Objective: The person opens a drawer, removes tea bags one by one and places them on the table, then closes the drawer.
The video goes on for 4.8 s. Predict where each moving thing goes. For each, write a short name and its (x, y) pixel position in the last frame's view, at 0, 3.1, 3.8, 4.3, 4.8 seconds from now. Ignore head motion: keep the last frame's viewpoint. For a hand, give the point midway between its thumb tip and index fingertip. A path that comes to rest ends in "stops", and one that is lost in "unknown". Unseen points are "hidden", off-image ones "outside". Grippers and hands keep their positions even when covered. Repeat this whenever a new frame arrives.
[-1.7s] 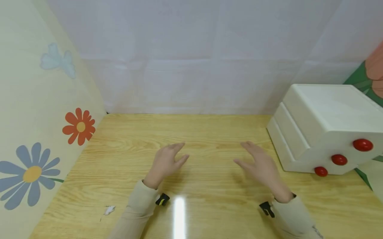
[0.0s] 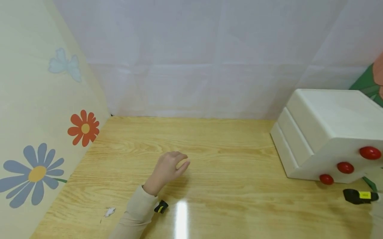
white three-drawer cabinet: (331, 135) (293, 130) (289, 129) (290, 129) (285, 129)

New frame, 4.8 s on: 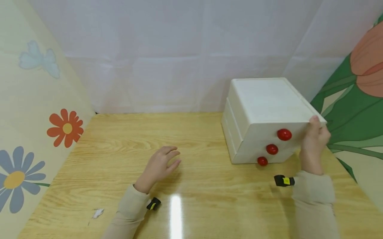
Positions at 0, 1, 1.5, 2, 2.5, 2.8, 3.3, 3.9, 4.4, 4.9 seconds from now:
white three-drawer cabinet: (266, 121) (259, 120) (253, 119) (246, 119) (238, 118) (233, 118) (225, 118) (217, 117) (213, 116) (213, 116)
left hand: (188, 157) (188, 157) (186, 156) (185, 155) (184, 154) (184, 154) (184, 154) (184, 136) (184, 120) (191, 117)
right hand: (319, 116) (310, 114) (303, 114) (294, 114) (283, 113) (277, 113) (266, 117) (257, 116) (252, 115) (254, 113)

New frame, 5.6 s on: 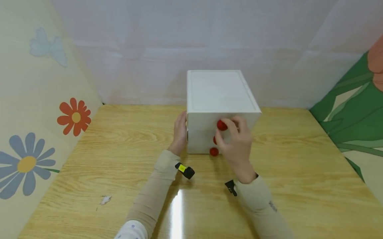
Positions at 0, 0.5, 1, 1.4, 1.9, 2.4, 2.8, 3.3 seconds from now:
white drawer with red knob: (222, 122) (219, 120) (220, 121) (219, 121) (217, 123) (215, 124) (216, 125) hidden
right hand: (229, 124) (228, 124) (229, 124) (229, 124) (228, 126) (228, 128) (228, 132) unknown

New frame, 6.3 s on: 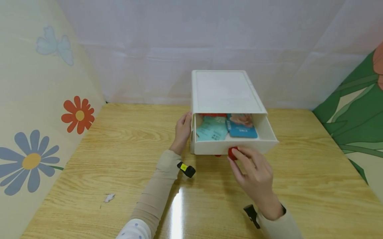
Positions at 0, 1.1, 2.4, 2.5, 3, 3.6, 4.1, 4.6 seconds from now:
white drawer with red knob: (233, 147) (236, 157) (236, 164) (237, 164) (238, 158) (238, 165) stops
right hand: (240, 155) (243, 166) (242, 174) (243, 173) (244, 166) (245, 174) (270, 147) (257, 140)

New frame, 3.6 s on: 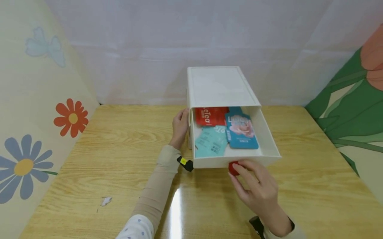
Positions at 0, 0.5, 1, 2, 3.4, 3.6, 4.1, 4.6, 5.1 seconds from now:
blue tea bag with pink flower: (241, 129) (241, 129) (241, 129) (235, 128) (238, 116) (238, 116) (249, 118) (276, 118) (290, 117)
right hand: (242, 171) (266, 144) (253, 138) (237, 137) (250, 125) (252, 126) (264, 129) (295, 128) (309, 126)

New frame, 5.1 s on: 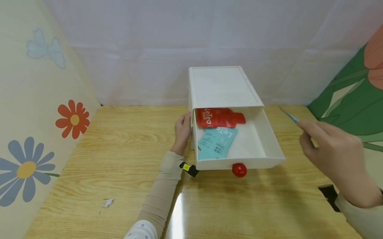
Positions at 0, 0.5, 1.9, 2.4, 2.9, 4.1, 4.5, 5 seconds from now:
blue tea bag with pink flower: (293, 118) (289, 123) hidden hidden (274, 167) stops

